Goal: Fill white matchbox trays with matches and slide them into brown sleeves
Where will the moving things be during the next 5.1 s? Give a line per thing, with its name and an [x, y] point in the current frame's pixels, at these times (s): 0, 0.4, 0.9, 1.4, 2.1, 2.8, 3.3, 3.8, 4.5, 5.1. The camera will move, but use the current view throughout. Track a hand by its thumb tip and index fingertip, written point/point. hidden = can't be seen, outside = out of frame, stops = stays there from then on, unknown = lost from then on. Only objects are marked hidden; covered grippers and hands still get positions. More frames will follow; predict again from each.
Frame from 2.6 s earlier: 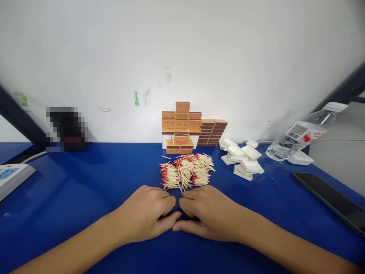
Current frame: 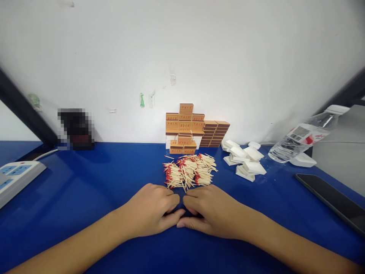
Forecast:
white matchbox tray: hidden hidden hidden hidden [249, 156] [241, 165] [192, 200] stops
small bunch of red-tipped matches: hidden hidden hidden hidden hidden hidden hidden [199, 164] [203, 173] [190, 200]
left hand: [181, 212]/[166, 214] [181, 211]/[166, 214] [181, 212]/[166, 215] [181, 211]/[166, 214] [180, 207]/[166, 212] [182, 206]/[170, 207] [183, 215]/[180, 196] [187, 211]/[186, 193] [184, 206]/[182, 195] [185, 206]/[183, 197]
right hand: [178, 225]/[195, 218] [178, 226]/[195, 218] [178, 226]/[194, 218] [177, 226]/[194, 219] [237, 161]/[243, 161] [240, 173]/[243, 165] [192, 220]/[193, 201] [191, 164]/[194, 164] [199, 174]/[202, 177] [192, 202]/[191, 201]

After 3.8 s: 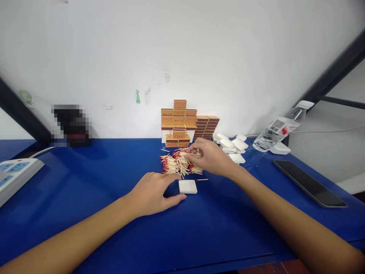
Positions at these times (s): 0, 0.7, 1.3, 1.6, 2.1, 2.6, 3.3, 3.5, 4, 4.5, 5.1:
small bunch of red-tipped matches: [193, 155] [196, 161] [186, 185] [186, 185] [184, 184] [186, 186] [186, 188] [187, 187] [186, 187] [187, 187] hidden
right hand: [185, 155]/[188, 155] [193, 162]/[195, 166] [187, 186]/[187, 186] [188, 194]/[190, 190] [189, 185]/[187, 187] [190, 182]/[185, 185] [192, 182]/[195, 185] [197, 172]/[197, 175] [199, 171]/[204, 174] [191, 179]/[192, 182] [194, 178]/[195, 180]

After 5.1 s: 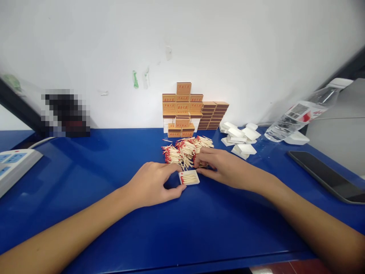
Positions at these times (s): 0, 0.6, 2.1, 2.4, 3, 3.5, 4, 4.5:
right hand: [198, 169]/[199, 171] [200, 161]/[204, 165] [196, 155]/[197, 159] [202, 168]/[204, 165] [205, 160]/[208, 162] [200, 155]/[203, 156] [199, 162]/[206, 163] [199, 165]/[206, 168]

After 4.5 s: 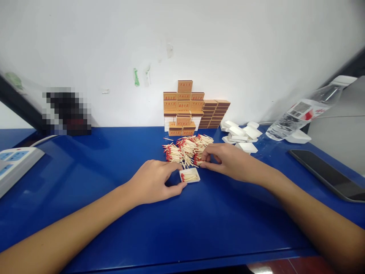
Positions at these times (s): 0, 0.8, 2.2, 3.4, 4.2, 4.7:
right hand: [200, 164]/[207, 167] [190, 175]/[192, 176] [195, 174]/[195, 177] [195, 172]/[190, 173] [193, 167]/[195, 170] [204, 184]/[207, 183]

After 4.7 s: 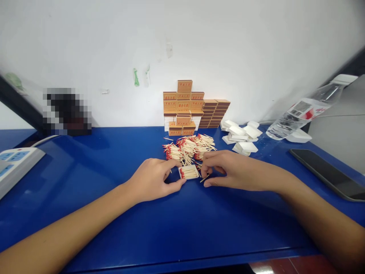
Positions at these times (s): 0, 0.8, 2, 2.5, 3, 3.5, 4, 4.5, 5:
red-tipped match: hidden hidden hidden hidden hidden hidden [201, 166] [197, 168] [191, 174]
right hand: [203, 183]/[207, 182] [198, 155]/[198, 157] [204, 167]/[209, 171] [203, 157]/[206, 161] [202, 165]/[209, 169] [190, 178]/[195, 178] [205, 166]/[208, 168] [202, 168]/[208, 172] [199, 170]/[204, 173]

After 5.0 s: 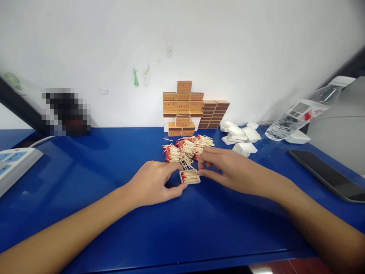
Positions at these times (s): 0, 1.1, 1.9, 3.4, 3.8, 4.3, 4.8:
right hand: [198, 171]/[204, 173] [203, 160]/[209, 163] [189, 178]/[195, 178] [193, 176]/[197, 178] [192, 176]/[194, 179] [192, 178]/[191, 180] [190, 176]/[193, 177]

